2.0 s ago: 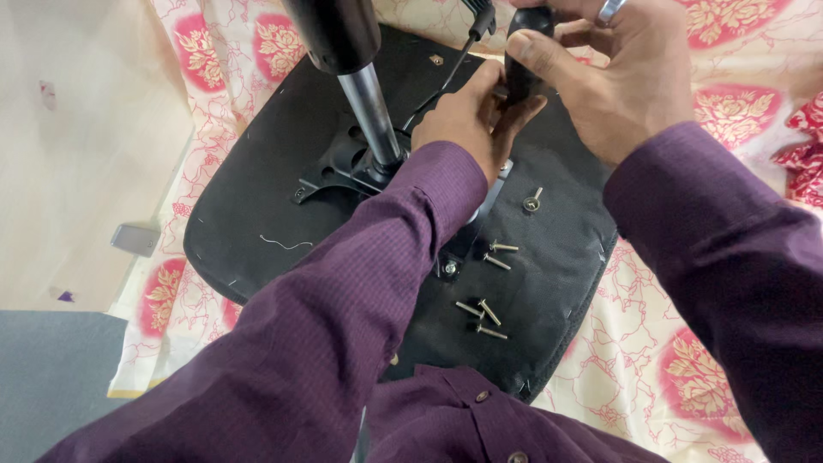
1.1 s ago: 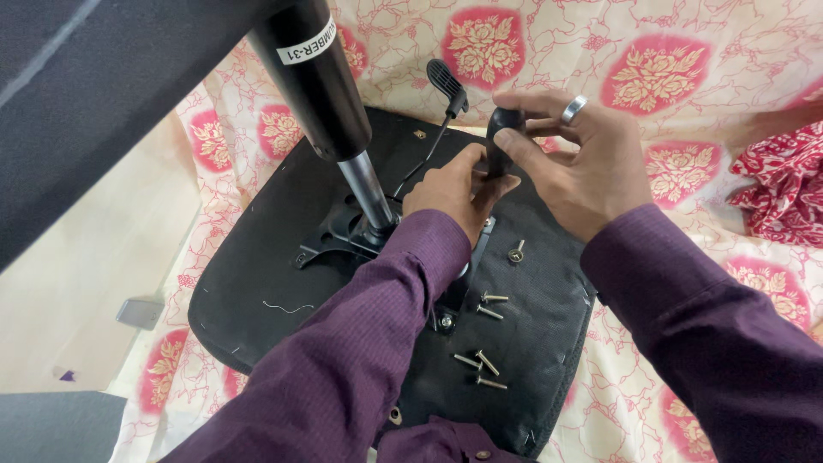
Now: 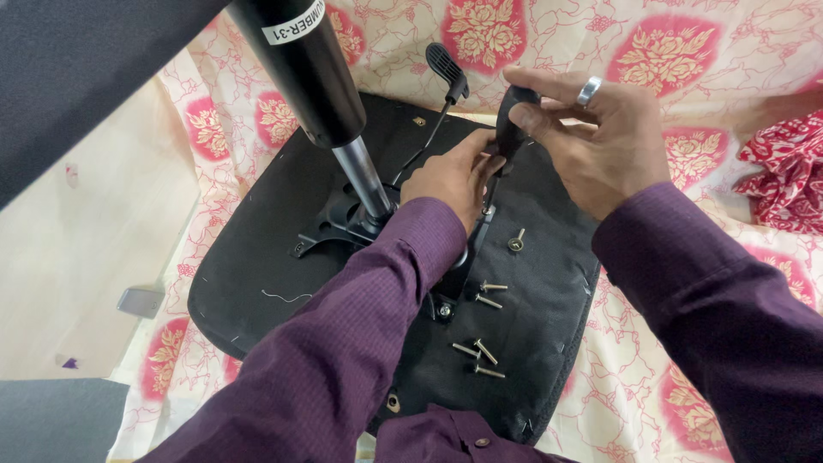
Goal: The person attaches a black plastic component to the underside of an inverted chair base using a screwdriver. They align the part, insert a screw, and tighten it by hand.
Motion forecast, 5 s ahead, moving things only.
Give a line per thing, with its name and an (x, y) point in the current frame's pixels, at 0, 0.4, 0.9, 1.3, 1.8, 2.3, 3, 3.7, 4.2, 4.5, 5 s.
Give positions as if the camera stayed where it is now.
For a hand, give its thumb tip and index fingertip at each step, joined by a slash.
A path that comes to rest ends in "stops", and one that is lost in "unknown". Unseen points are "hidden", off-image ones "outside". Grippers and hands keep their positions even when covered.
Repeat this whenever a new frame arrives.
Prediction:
black-handled screwdriver: (508, 136) (501, 135) (496, 136) (498, 140) (492, 146) (495, 140) (494, 140) (497, 139) (484, 141) (489, 142) (501, 137)
left hand: (498, 159)/(495, 142) (516, 166)/(495, 146) (504, 163)/(488, 142) (500, 163)/(497, 136) (513, 172)/(498, 155) (506, 165)/(497, 150) (511, 176)/(490, 155) (515, 177)/(491, 156) (504, 166)/(493, 156) (511, 168)/(486, 163) (508, 171)/(481, 162)
right hand: (514, 116)/(509, 74) (519, 114)/(509, 71) (496, 112)/(495, 76) (505, 119)/(499, 91) (484, 128)/(486, 92) (496, 120)/(494, 86) (489, 114)/(506, 85) (498, 108)/(505, 77) (492, 116)/(485, 94) (479, 113)/(494, 94) (515, 104)/(506, 80)

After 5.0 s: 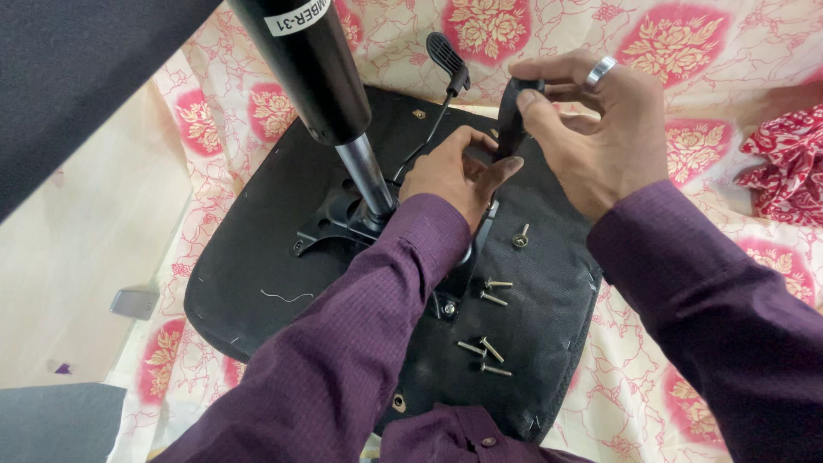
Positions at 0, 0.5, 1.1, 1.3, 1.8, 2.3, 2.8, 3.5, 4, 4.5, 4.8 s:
black-handled screwdriver: (511, 132) (509, 131) (505, 133) (509, 135) (514, 133) (510, 132) (484, 147) (498, 130) (523, 134) (504, 129) (508, 137)
left hand: (517, 167)/(487, 157) (518, 164)/(494, 140) (520, 163)/(494, 141) (520, 170)/(486, 157) (522, 172)/(496, 142) (517, 167)/(498, 138) (518, 165)/(491, 145) (520, 164)/(490, 153) (524, 176)/(508, 147) (517, 161)/(507, 150) (511, 175)/(500, 157)
right hand: (529, 99)/(520, 74) (527, 108)/(526, 78) (517, 107)/(514, 74) (514, 102)/(515, 75) (516, 100)/(530, 81) (534, 106)/(519, 77) (483, 128)/(493, 97) (510, 105)/(519, 77) (545, 94)/(546, 73) (532, 97)/(518, 65) (522, 109)/(524, 78)

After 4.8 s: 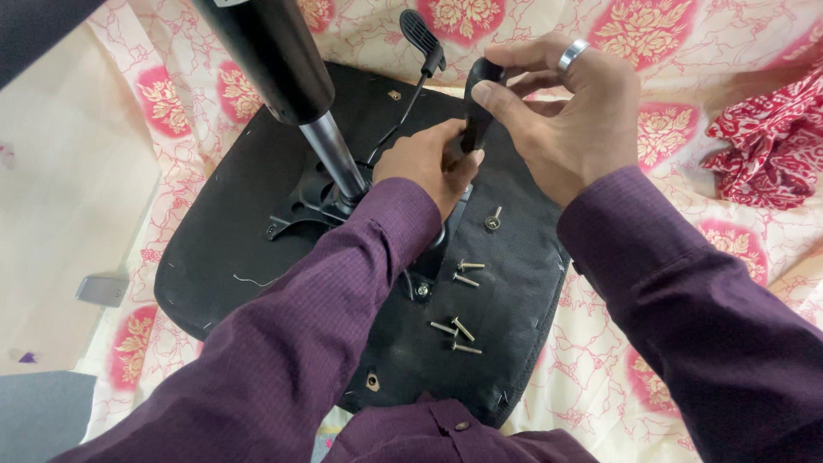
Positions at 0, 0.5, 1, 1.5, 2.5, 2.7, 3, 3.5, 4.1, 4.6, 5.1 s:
left hand: (482, 158)/(472, 139) (491, 149)/(468, 138) (489, 146)/(468, 130) (492, 145)/(468, 132) (490, 152)/(468, 136) (493, 153)/(471, 129) (496, 155)/(469, 139) (497, 160)/(465, 144) (494, 159)/(468, 142) (495, 156)/(468, 140) (491, 152)/(462, 142)
right hand: (487, 91)/(489, 59) (473, 96)/(475, 64) (473, 87)/(470, 50) (484, 95)/(483, 56) (487, 89)/(479, 56) (491, 89)/(483, 58) (478, 92)/(478, 68) (483, 84)/(480, 65) (479, 101)/(478, 64) (479, 107)/(493, 73) (475, 102)/(474, 67)

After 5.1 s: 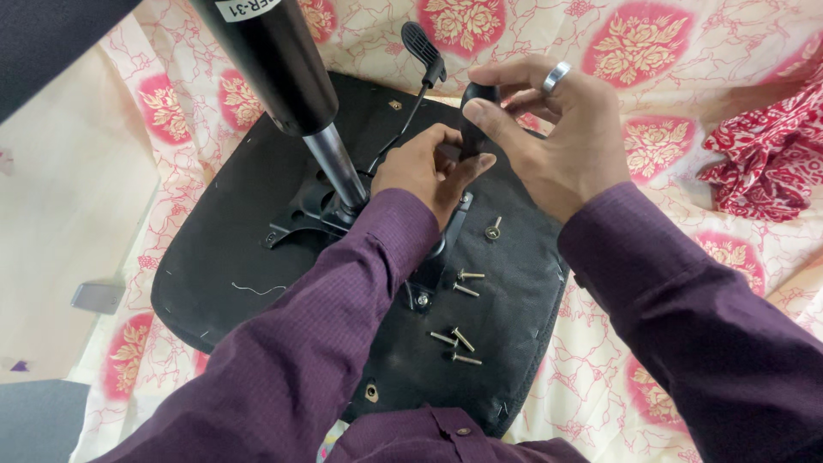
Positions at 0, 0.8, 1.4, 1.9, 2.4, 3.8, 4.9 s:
black-handled screwdriver: (472, 136) (480, 128) (483, 127) (490, 125) (483, 134) stops
left hand: (492, 163)/(463, 153) (490, 156)/(474, 142) (486, 156)/(475, 140) (485, 156)/(477, 138) (488, 163)/(471, 143) (491, 165)/(466, 149) (492, 166)/(466, 151)
right hand: (478, 115)/(477, 80) (502, 115)/(490, 71) (488, 97)/(494, 70) (511, 99)/(504, 58) (482, 109)/(490, 75) (489, 103)/(487, 70) (482, 103)/(496, 76)

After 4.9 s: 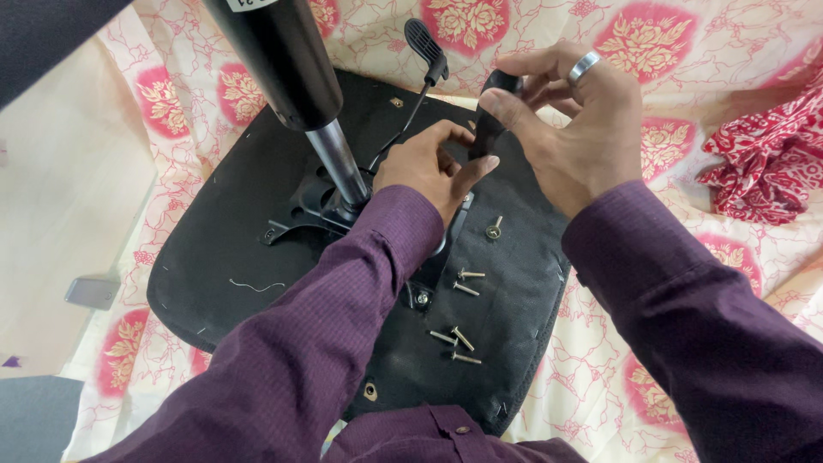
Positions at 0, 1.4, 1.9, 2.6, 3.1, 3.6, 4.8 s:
right hand: (488, 102)/(503, 75) (477, 103)/(495, 78) (475, 106)/(497, 81) (471, 106)/(492, 79) (472, 104)/(493, 77) (475, 101)/(478, 70) (487, 93)/(491, 68)

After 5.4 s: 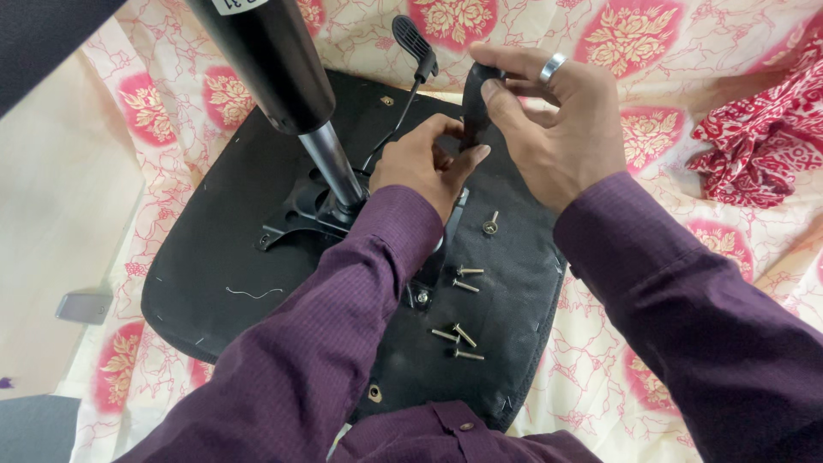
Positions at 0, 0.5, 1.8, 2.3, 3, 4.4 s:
right hand: (490, 89)/(480, 52) (476, 88)/(486, 65) (474, 95)/(487, 74) (475, 97)/(493, 76) (479, 97)/(500, 73) (466, 93)/(465, 67)

